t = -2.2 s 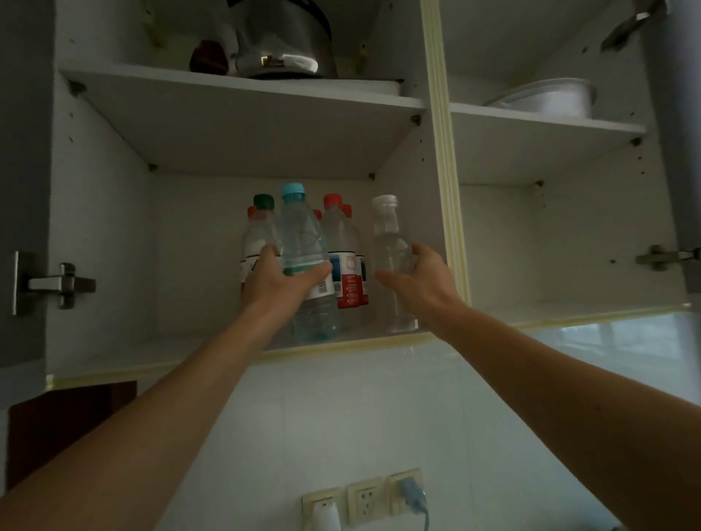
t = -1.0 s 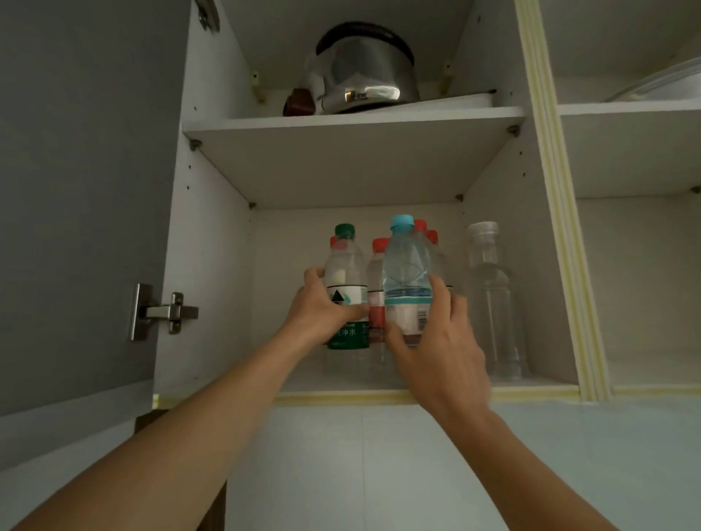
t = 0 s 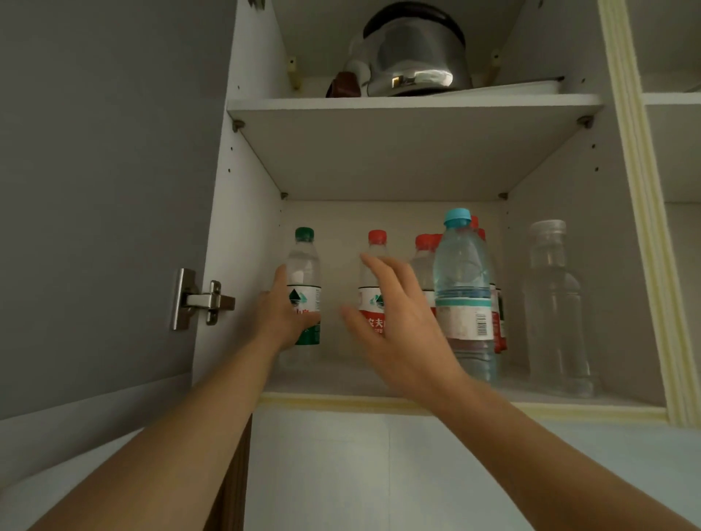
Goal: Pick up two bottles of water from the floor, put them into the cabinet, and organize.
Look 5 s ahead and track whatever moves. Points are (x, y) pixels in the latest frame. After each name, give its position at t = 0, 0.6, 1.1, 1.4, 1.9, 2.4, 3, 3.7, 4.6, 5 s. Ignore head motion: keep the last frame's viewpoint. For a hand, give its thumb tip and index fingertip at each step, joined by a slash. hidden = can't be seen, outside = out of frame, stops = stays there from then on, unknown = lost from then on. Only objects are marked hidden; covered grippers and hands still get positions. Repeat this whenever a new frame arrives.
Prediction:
red-capped bottle with red label: (375, 296) (371, 295) (339, 298) (340, 298) (340, 300) (328, 303) (320, 302) stops
short red-capped bottle with red label: (424, 290) (424, 290) (424, 290) (424, 290) (424, 290) (424, 290) (424, 290) (424, 290) (425, 302) (386, 304)
left hand: (322, 317)/(294, 273) (319, 315)/(293, 270) (312, 312)/(291, 280) (316, 320)/(291, 275) (288, 318)/(298, 262) (291, 318)/(295, 256) (288, 311)/(291, 254) (351, 285)/(325, 258) (443, 311)/(421, 280) (404, 313)/(389, 291)
right hand: (342, 301)/(363, 244) (348, 310)/(385, 285) (321, 316)/(345, 302) (326, 316)/(348, 299) (328, 316)/(345, 302) (323, 322)/(331, 311) (311, 318)/(326, 307) (382, 253)/(381, 236) (446, 319)/(490, 275) (453, 324)/(502, 275)

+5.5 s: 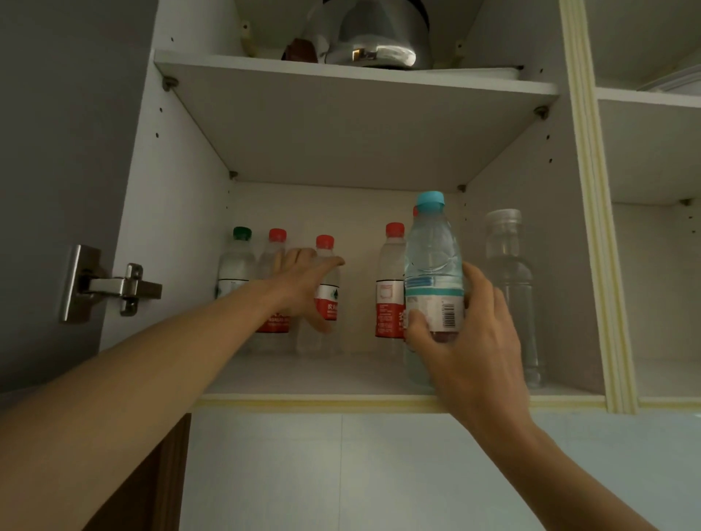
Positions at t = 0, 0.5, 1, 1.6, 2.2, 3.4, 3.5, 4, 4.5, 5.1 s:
blue-capped water bottle: (434, 289) (434, 291) (434, 291) (433, 289) (433, 289) (426, 286) (421, 286) (377, 287) (250, 287) (245, 289)
short red-capped bottle with red label: (321, 296) (307, 297) (312, 293) stops
red-capped bottle with red label: (392, 289) (392, 289) (392, 289) (388, 290) (350, 293) (420, 242) stops
red-capped bottle with landscape label: hidden hidden hidden hidden hidden hidden hidden (439, 281) (427, 285) (402, 285)
left hand: (331, 331)/(341, 258) (319, 330)/(325, 259) (332, 270)/(312, 225) (394, 307)/(395, 288) (369, 308)/(349, 239) (386, 231)/(376, 232) (400, 226)/(393, 234) (405, 289)/(382, 247) (274, 300)/(247, 252) (429, 307)/(366, 235)
right hand: (408, 317)/(461, 263) (409, 318)/(462, 262) (408, 317)/(459, 262) (407, 317)/(457, 262) (409, 317)/(460, 263) (407, 313)/(455, 269) (401, 313)/(449, 272) (416, 325)/(428, 278) (409, 349)/(434, 276) (471, 301)/(500, 247)

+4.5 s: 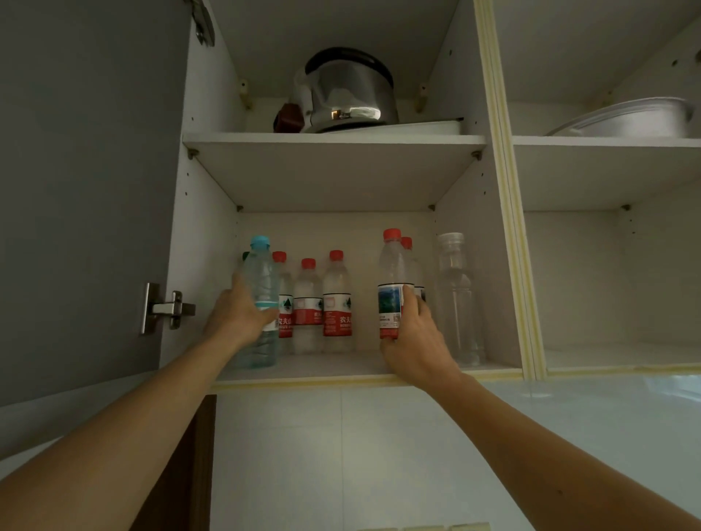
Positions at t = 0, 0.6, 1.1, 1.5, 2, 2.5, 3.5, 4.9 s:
clear bottle with wide white cap: (458, 299) (458, 299) (454, 293) (452, 299) (451, 302) (441, 304) (403, 308) (387, 302)
red-capped bottle with landscape label: (394, 293) (376, 294) (349, 290) (317, 295) stops
red-capped bottle with barcode label: (414, 287) (414, 287) (414, 287) (414, 287) (416, 296) (400, 299) (369, 303) (363, 298)
left hand: (279, 311)/(255, 276) (397, 311)/(347, 257) (367, 310)/(323, 252) (384, 307)/(361, 257) (419, 310)/(390, 274) (413, 312)/(375, 258) (375, 320)/(380, 271) (303, 297)/(304, 305)
right hand: (383, 343)/(400, 286) (421, 305)/(441, 265) (438, 323)/(470, 282) (438, 327)/(460, 301) (438, 326)/(462, 300) (430, 331)/(450, 307) (399, 336)/(414, 324) (316, 303)/(337, 285)

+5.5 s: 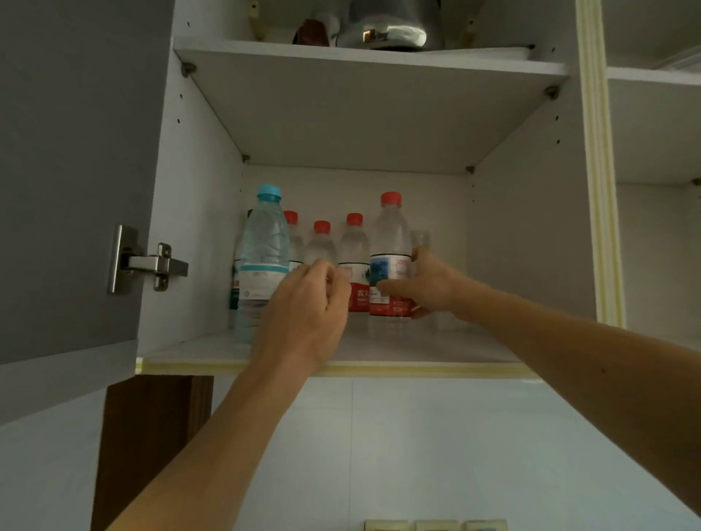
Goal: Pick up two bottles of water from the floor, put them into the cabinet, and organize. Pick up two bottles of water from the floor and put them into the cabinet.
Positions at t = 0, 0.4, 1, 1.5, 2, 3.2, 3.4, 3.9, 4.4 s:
red-capped bottle with landscape label: (391, 266) (458, 271) (458, 273) (450, 275) (468, 267) hidden hidden hidden hidden
left hand: (344, 269)/(341, 297) (351, 271)/(349, 299) (363, 277)/(355, 275) (353, 274)/(346, 276) (347, 281)/(344, 283) unknown
right hand: (379, 286)/(398, 269) (446, 289)/(471, 268) (464, 315)/(446, 243) (454, 313)/(447, 245) (430, 297)/(432, 286) unknown

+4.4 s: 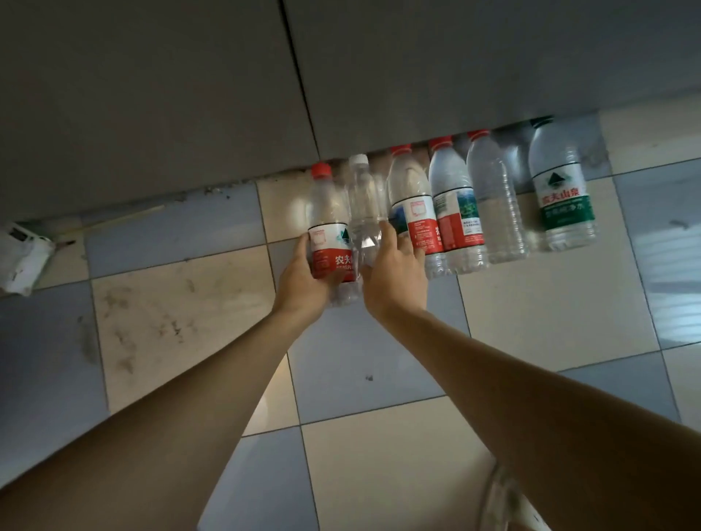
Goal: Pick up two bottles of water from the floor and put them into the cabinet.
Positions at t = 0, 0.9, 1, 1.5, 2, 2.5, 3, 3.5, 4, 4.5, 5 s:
red-capped bottle with red label: (331, 235) (310, 337) (307, 337) (269, 259) (265, 250) (282, 239) (241, 265) hidden hidden hidden hidden
clear faceted bottle with small white cap: (368, 219) (350, 333) (349, 330) (335, 247) (343, 241) (351, 235) (384, 258) hidden hidden hidden hidden
left hand: (349, 268)/(318, 232) (314, 262)/(314, 248) (309, 265)/(309, 252) (276, 243)/(277, 206) (276, 262)/(260, 205) (317, 257)/(273, 221) (301, 305)/(239, 244) unknown
right hand: (365, 267)/(386, 222) (339, 265)/(341, 261) (337, 265)/(339, 262) (335, 242)/(334, 214) (337, 264)/(366, 201) (330, 264)/(350, 222) (342, 300)/(378, 230) unknown

